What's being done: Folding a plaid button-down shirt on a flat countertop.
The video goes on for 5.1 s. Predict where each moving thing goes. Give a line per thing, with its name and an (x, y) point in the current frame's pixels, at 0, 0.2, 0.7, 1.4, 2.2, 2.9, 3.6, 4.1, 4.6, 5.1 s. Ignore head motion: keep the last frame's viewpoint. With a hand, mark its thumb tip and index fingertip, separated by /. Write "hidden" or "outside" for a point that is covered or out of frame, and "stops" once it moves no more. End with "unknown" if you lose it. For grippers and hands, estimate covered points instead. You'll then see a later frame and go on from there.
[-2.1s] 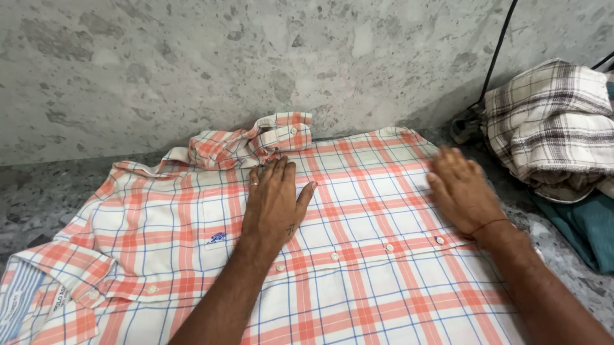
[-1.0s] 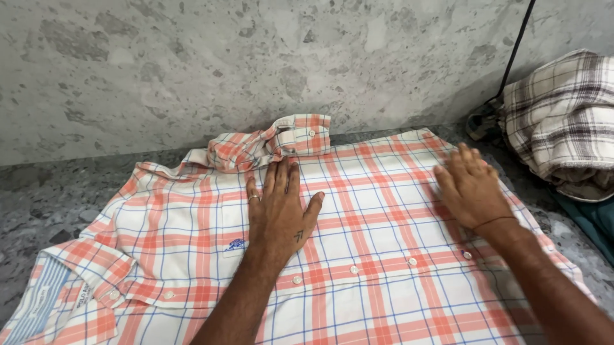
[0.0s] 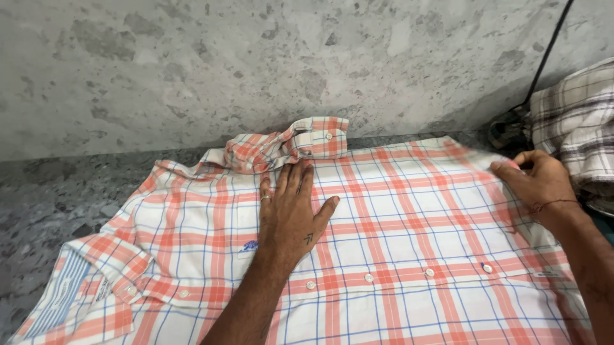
coral and white plaid button-down shirt: (338, 268) (336, 268) (334, 270) (330, 268) (330, 270) (330, 270) (324, 266) (324, 269) (330, 269) (329, 281)
left hand: (335, 199)/(306, 167) (334, 201)/(305, 169) (334, 203)/(305, 168) (275, 179)/(278, 159) (277, 199)/(251, 166) (279, 197)/(251, 166) (188, 180)/(176, 157) (252, 211)/(251, 196) (283, 217)/(266, 179) (275, 239)/(250, 198)
right hand: (495, 167)/(512, 170) (498, 177)/(522, 176) (368, 191)/(375, 158) (364, 185)/(372, 155) (376, 190)/(381, 155) (285, 253)/(288, 202) (328, 214)/(333, 173) (329, 215)/(336, 175) (361, 195)/(375, 165) (371, 211)/(384, 180)

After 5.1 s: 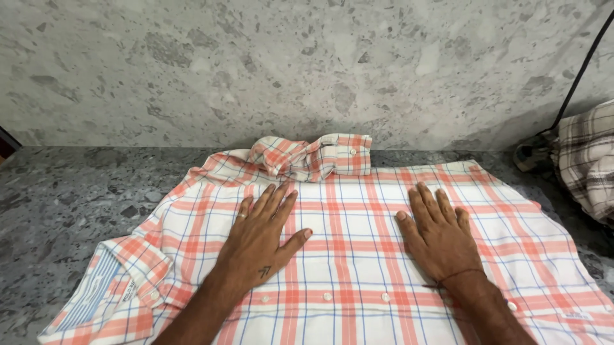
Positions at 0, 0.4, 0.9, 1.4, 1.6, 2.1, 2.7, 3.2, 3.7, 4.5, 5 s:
left hand: (309, 232)/(289, 193) (310, 248)/(292, 203) (309, 195)/(288, 165) (300, 176)/(295, 169) (359, 208)/(345, 180) (365, 220)/(344, 179) (365, 221)/(344, 180) (366, 219)/(345, 179) (366, 219)/(344, 179) (295, 197)/(292, 168) (261, 218)/(242, 191)
right hand: (402, 219)/(416, 191) (401, 230)/(419, 202) (405, 201)/(417, 173) (440, 182)/(458, 165) (384, 208)/(393, 177) (461, 197)/(469, 173) (443, 202)/(450, 174) (413, 193)/(426, 164) (419, 192)/(437, 168) (385, 200)/(395, 173) (386, 202)/(396, 174)

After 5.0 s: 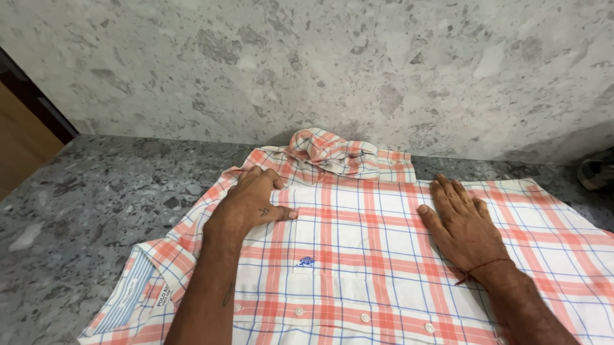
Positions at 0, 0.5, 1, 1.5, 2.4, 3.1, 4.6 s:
left hand: (295, 220)/(278, 191) (279, 243)/(260, 165) (278, 226)/(244, 185) (304, 242)/(262, 203) (300, 255)/(245, 209) (339, 254)/(305, 200) (374, 262)/(362, 217)

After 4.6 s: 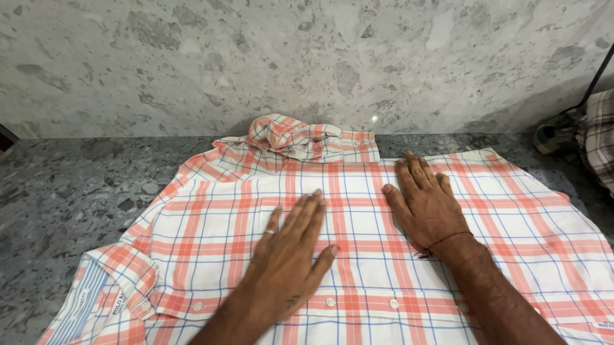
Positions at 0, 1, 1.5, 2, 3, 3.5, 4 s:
left hand: (335, 244)/(324, 199) (322, 217)/(323, 178) (335, 207)/(324, 175) (336, 208)/(325, 176) (436, 205)/(417, 167) stops
right hand: (388, 191)/(403, 163) (332, 219)/(329, 186) (389, 197)/(399, 168) (426, 197)/(435, 170) (458, 194)/(463, 165) (441, 209)/(455, 181) (506, 204)/(512, 176)

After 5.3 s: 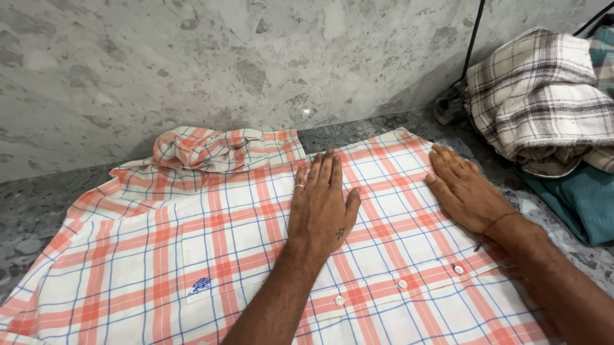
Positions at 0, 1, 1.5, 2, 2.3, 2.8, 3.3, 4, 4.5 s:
coral and white plaid button-down shirt: (299, 284) (299, 284) (299, 284) (299, 284) (295, 274) (294, 268) (292, 266) (265, 248) (269, 260)
left hand: (356, 190)/(334, 158) (385, 233)/(356, 188) (295, 262)/(255, 199) (225, 264)/(187, 218) (214, 234)/(179, 191) (189, 196)/(175, 169) (142, 188)/(135, 183) (119, 157)/(111, 153) (180, 211)/(148, 183)
right hand: (434, 182)/(437, 152) (385, 182)/(377, 156) (382, 179)/(381, 148) (328, 212)/(335, 174) (322, 197)/(328, 158) (318, 171)/(324, 142) (346, 139)/(352, 130) (340, 142)/(357, 95) (343, 169)/(360, 126)

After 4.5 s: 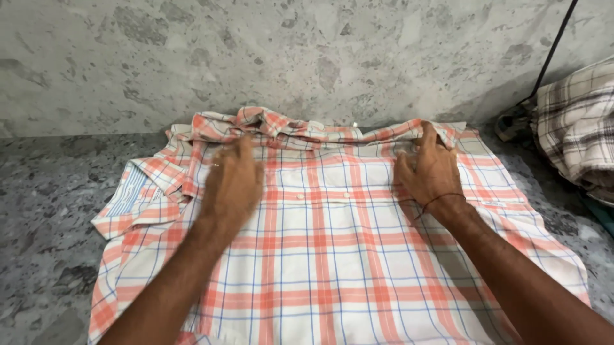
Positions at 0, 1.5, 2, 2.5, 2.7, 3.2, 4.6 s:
coral and white plaid button-down shirt: (324, 220) (328, 233) stops
left hand: (263, 166)/(244, 140) (306, 299)/(288, 239) (357, 282)/(330, 228) (318, 272)/(294, 231) (350, 266)/(334, 227) (355, 274)/(317, 227) (355, 259)/(320, 220)
right hand: (401, 158)/(424, 122) (462, 215)/(474, 182) (360, 279)/(373, 236) (415, 267)/(428, 226) (380, 265)/(390, 227) (418, 266)/(427, 220) (366, 259)/(383, 219)

